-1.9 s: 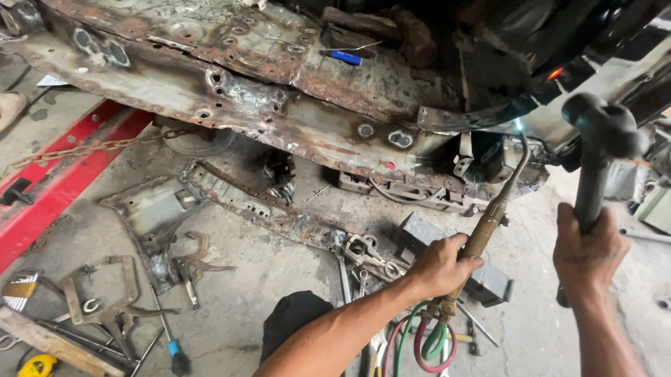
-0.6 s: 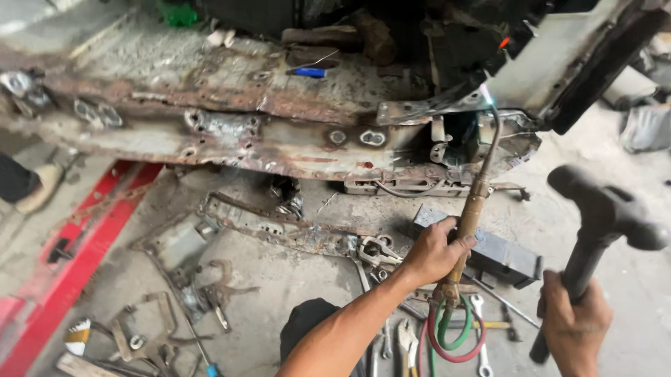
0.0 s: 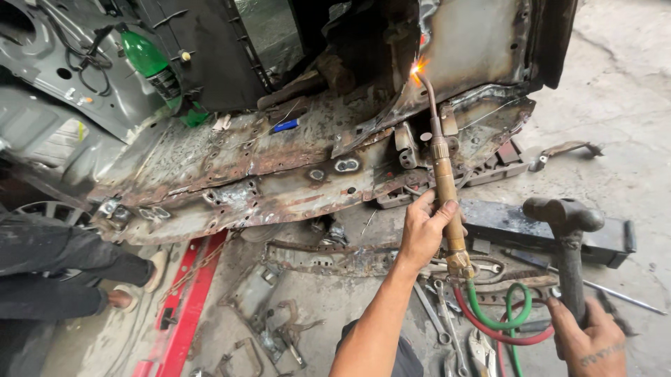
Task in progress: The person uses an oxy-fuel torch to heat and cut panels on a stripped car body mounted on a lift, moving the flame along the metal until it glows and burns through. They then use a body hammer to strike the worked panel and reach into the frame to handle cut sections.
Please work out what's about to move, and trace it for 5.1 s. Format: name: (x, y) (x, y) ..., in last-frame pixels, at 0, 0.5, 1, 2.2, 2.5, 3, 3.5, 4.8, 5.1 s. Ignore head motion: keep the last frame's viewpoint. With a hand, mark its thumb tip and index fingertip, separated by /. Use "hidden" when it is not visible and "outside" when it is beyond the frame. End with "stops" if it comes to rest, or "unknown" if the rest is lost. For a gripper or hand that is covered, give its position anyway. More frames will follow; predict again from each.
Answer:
ball-peen hammer with steel handle: (570, 267) (546, 269) (539, 270) (529, 271) (529, 271) (529, 272) (528, 270) stops
right hand: (552, 302)/(559, 314) (533, 307)/(537, 309) (525, 309)/(531, 314) (519, 310)/(524, 312) (519, 308)/(525, 312) (520, 311)/(527, 313) (517, 308)/(526, 303) (513, 290)/(526, 288) (516, 300)/(525, 297)

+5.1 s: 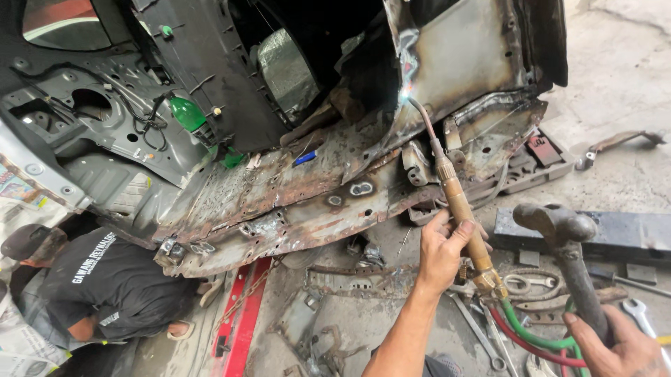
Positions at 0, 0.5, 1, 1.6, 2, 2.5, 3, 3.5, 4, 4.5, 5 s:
ball-peen hammer with steel handle: (577, 278) (580, 282) (579, 282) (579, 282) (582, 283) stops

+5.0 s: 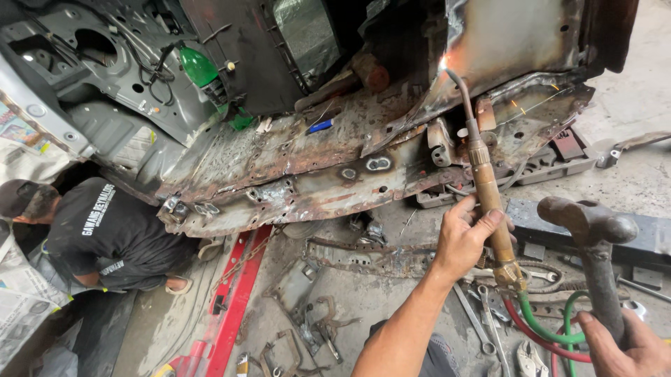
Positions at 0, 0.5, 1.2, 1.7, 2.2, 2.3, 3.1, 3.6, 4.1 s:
brass oxy-fuel torch with hoses: (486, 191) (485, 188) (483, 185) (484, 187) (486, 187) (493, 189) (586, 305) (627, 315) outside
ball-peen hammer with steel handle: (601, 281) (598, 281) (595, 281) (597, 281) (603, 282) (621, 288) outside outside outside
left hand: (498, 212)/(501, 203) (494, 206)/(497, 200) (495, 204)/(497, 198) (494, 205)/(497, 200) (496, 206)/(499, 200) (505, 216)/(504, 210) (594, 335)/(590, 322) (656, 337)/(639, 322) outside
right hand: (584, 313)/(588, 318) (582, 315)/(589, 318) (582, 317)/(588, 317) (583, 319)/(590, 319) (587, 316)/(595, 312) (601, 322)/(610, 331) outside outside/(643, 358) outside

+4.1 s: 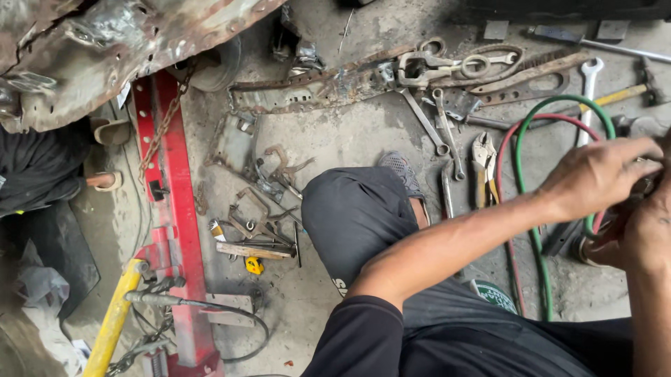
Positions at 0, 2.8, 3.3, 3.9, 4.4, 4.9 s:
brass oxy-fuel torch with hoses: (655, 173) (486, 96) stops
ball-peen hammer with steel handle: (571, 228) hidden hidden (346, 266) (307, 78) (275, 124)
left hand: (652, 164)/(645, 162) outside outside outside outside outside

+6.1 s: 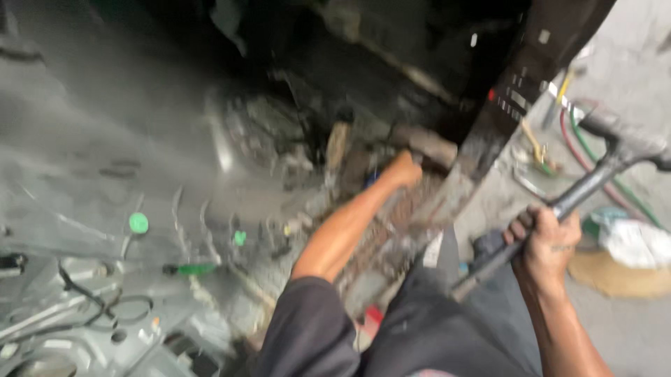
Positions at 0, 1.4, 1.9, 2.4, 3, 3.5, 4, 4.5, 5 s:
ball-peen hammer with steel handle: (566, 201) (579, 198) (542, 202) (531, 181) (517, 204) (614, 270) (592, 249) (562, 207) (575, 217)
rusty short-handled sledgehammer: (419, 152) (424, 150) (423, 151) (425, 152) (426, 153) (428, 153) (430, 152) (431, 150) (436, 150)
left hand: (424, 172)/(417, 160) (429, 171)/(420, 156) (427, 173)/(419, 160) (427, 175)/(420, 161) (427, 173)/(421, 158) (431, 173)/(424, 157) (434, 174)/(425, 156) (436, 169)/(428, 154) (440, 170)/(432, 159)
right hand: (536, 204)/(549, 204) (544, 205)/(558, 204) (523, 208)/(530, 209) (508, 185)/(513, 188) (518, 202)/(519, 209) (585, 247)/(587, 252) (563, 235)/(571, 237) (541, 206)/(549, 206) (544, 230)/(554, 224)

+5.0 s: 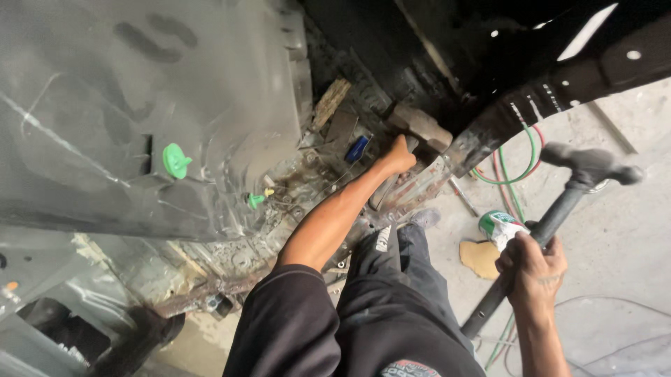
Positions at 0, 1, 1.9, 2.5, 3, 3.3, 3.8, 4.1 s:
ball-peen hammer with steel handle: (547, 225) (463, 136) (471, 166) (522, 233) (507, 182) (546, 249) (534, 237) (492, 215)
rusty short-handled sledgehammer: (416, 134) (394, 155) (394, 153) (399, 155) (395, 147) (393, 146) stops
left hand: (417, 155)/(408, 142) (397, 176)/(389, 167) (402, 171)/(383, 147) (405, 172)/(397, 157) (398, 167)/(395, 168) (395, 167)/(393, 169) (398, 164)/(393, 157) (391, 167)/(392, 161)
right hand: (519, 232)/(525, 228) (474, 168)/(479, 138) (480, 184)/(485, 160) (508, 244)/(510, 245) (481, 190)/(487, 190) (514, 239)/(526, 237) (504, 242)/(522, 236) (485, 233)/(502, 221)

